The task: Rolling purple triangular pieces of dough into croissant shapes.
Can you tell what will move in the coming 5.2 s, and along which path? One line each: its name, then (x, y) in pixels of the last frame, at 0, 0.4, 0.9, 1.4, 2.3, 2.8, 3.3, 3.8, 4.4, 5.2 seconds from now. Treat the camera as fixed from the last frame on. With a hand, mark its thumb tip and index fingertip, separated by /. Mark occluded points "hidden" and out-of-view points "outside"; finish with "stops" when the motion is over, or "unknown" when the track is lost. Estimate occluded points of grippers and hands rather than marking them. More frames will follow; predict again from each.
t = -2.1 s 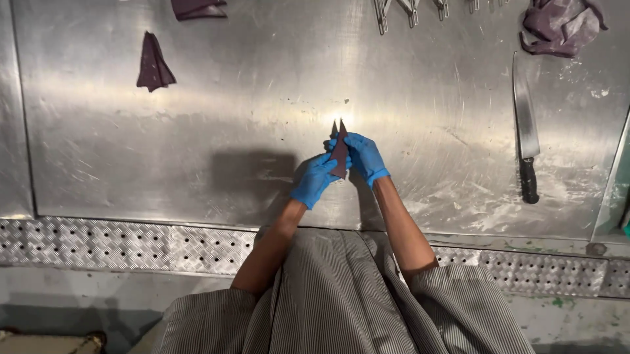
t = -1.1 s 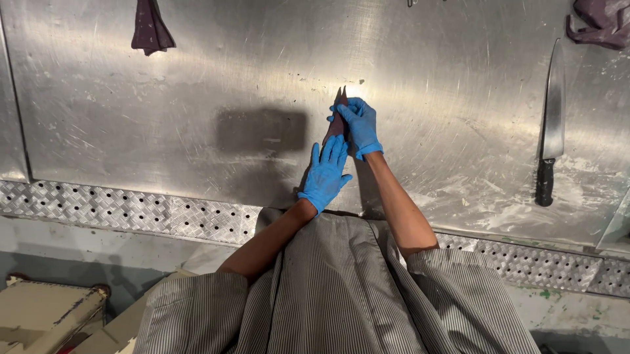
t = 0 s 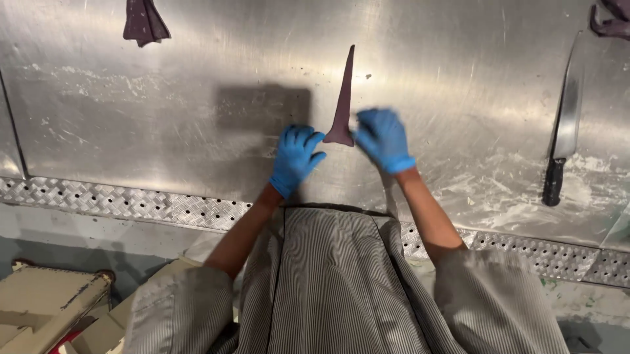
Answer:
purple dough triangle: (343, 108) (340, 109) (340, 112) (340, 112) (339, 104) (337, 106) (338, 104) (338, 107) (347, 102) (482, 212)
left hand: (325, 156)/(321, 132) (322, 139)/(321, 132) (329, 136)/(333, 130) (328, 149)/(330, 134) (335, 144)/(334, 133) (333, 138)/(335, 127) (338, 134)/(337, 118) (339, 129)/(338, 114) (344, 104)/(345, 88) (469, 212)/(476, 200)
right hand: (353, 129)/(359, 114) (350, 147)/(353, 137) (346, 141)/(349, 134) (346, 153)/(348, 141) (340, 142)/(344, 133) (336, 138)/(339, 128) (336, 135)/(341, 123) (336, 132)/(341, 118) (352, 114)/(376, 78) (489, 230)/(519, 205)

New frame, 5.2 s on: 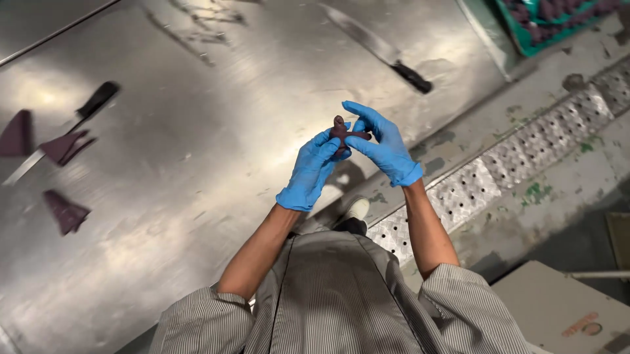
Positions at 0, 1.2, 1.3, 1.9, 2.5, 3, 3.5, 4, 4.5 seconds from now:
purple dough triangle: (341, 134) (521, 122) (531, 117) (537, 72) (612, 59) (624, 94) (617, 90) (570, 9) (562, 17)
rolled purple croissant: hidden outside outside outside (582, 12) (565, 22) (560, 19) outside hidden
left hand: (334, 143)/(341, 129) (517, 127)/(522, 113) (527, 122)/(535, 109) (533, 68)/(542, 60) (568, 18)/(584, 6) (563, 33)/(562, 29) (567, 26)/(567, 24) outside (372, 154)/(350, 147)
right hand: (350, 141)/(348, 106) (540, 122)/(548, 98) (546, 120)/(553, 97) (544, 76)/(540, 55) (623, 61)/(611, 55) outside/(621, 87) (629, 91)/(616, 85) (567, 16)/(574, 5) (550, 23)/outside

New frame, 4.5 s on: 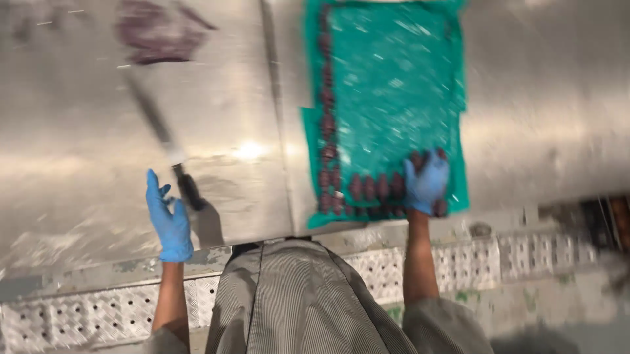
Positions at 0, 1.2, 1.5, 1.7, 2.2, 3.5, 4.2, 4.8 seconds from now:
purple dough triangle: hidden outside outside outside outside (103, 225) (102, 212) (98, 197)
left hand: (179, 193)/(160, 174) (44, 290)/(24, 276) outside outside outside (108, 236)/(115, 244) (141, 257)/(120, 226) (139, 259)/(124, 228)
right hand: (407, 162)/(429, 152) outside outside outside outside (112, 208)/(113, 207) (113, 191)/(114, 191) (107, 144)/(106, 147)

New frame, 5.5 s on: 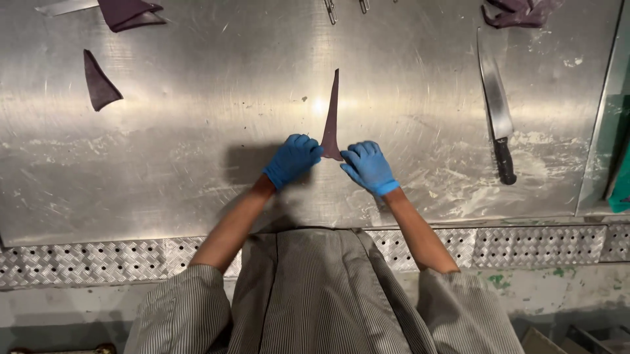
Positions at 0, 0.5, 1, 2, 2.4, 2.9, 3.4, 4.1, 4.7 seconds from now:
purple dough triangle: (331, 128) (329, 127) (330, 129) (333, 123) (333, 121) (330, 120) (330, 120) (330, 120) (317, 109)
left hand: (317, 153)/(314, 148) (311, 151)/(309, 150) (322, 145)/(319, 137) (325, 160)/(321, 145) (330, 153)/(317, 149) (328, 160)/(327, 145) (330, 157)/(329, 136) (328, 152)/(329, 135) (320, 122)/(314, 102)
right hand: (342, 166)/(343, 153) (337, 158)/(340, 152) (343, 155)/(344, 148) (337, 157)/(345, 151) (335, 154)/(344, 149) (331, 156)/(335, 148) (331, 151)/(332, 141) (329, 149)/(331, 134) (332, 128)/(345, 95)

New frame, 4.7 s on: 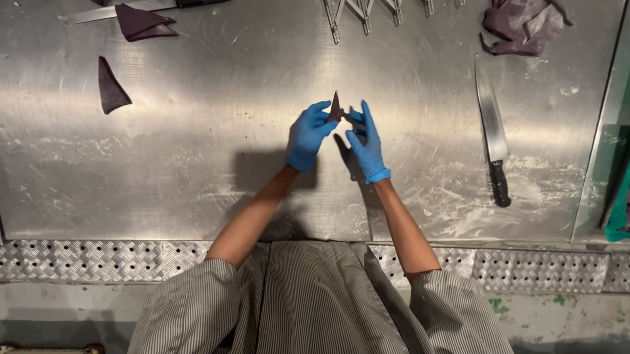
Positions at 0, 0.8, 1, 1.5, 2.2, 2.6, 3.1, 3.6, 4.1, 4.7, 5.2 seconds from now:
purple dough triangle: (335, 112) (367, 144) (400, 164) (507, 232) (573, 261) (603, 272) (614, 251) (594, 228) outside outside hidden
left hand: (337, 125)/(333, 105) (347, 149)/(355, 135) (381, 168)/(393, 158) (471, 225)/(479, 210) (528, 248)/(533, 231) (555, 261)/(567, 252) (564, 238)/(573, 230) (559, 211)/(563, 204) (519, 220)/(527, 213) (456, 199)/(449, 177) (450, 204)/(436, 182)
right hand: (348, 131)/(364, 101) (370, 154)/(379, 114) (391, 172)/(405, 129) (483, 231)/(505, 200) (560, 263)/(583, 240) (586, 277)/(610, 258) (596, 254)/(613, 235) (570, 226)/(567, 215) (600, 183)/(608, 186) (612, 172)/outside (451, 140)/(438, 128)

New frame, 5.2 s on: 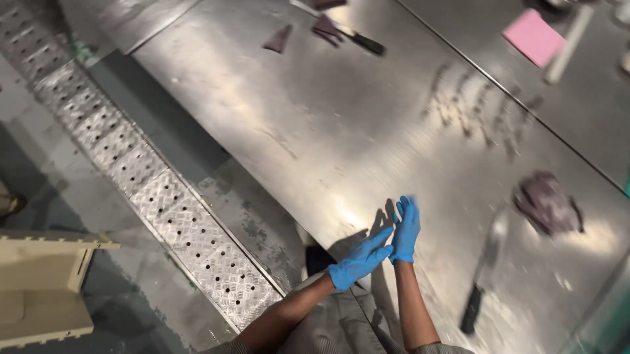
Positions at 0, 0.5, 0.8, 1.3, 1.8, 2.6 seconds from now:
purple dough triangle: (279, 40) (216, 44) (235, 28) (265, 72) (294, 186) (322, 163)
left hand: (390, 249)/(389, 228) (196, 243)/(200, 233) (187, 212)/(195, 206) (233, 123)/(255, 128) (289, 203)/(301, 196) (321, 224)/(320, 192)
right hand: (416, 209)/(410, 198) (245, 79)/(248, 50) (255, 67)/(257, 65) (265, 117)/(269, 117) (317, 202)/(301, 200) (324, 168)/(321, 164)

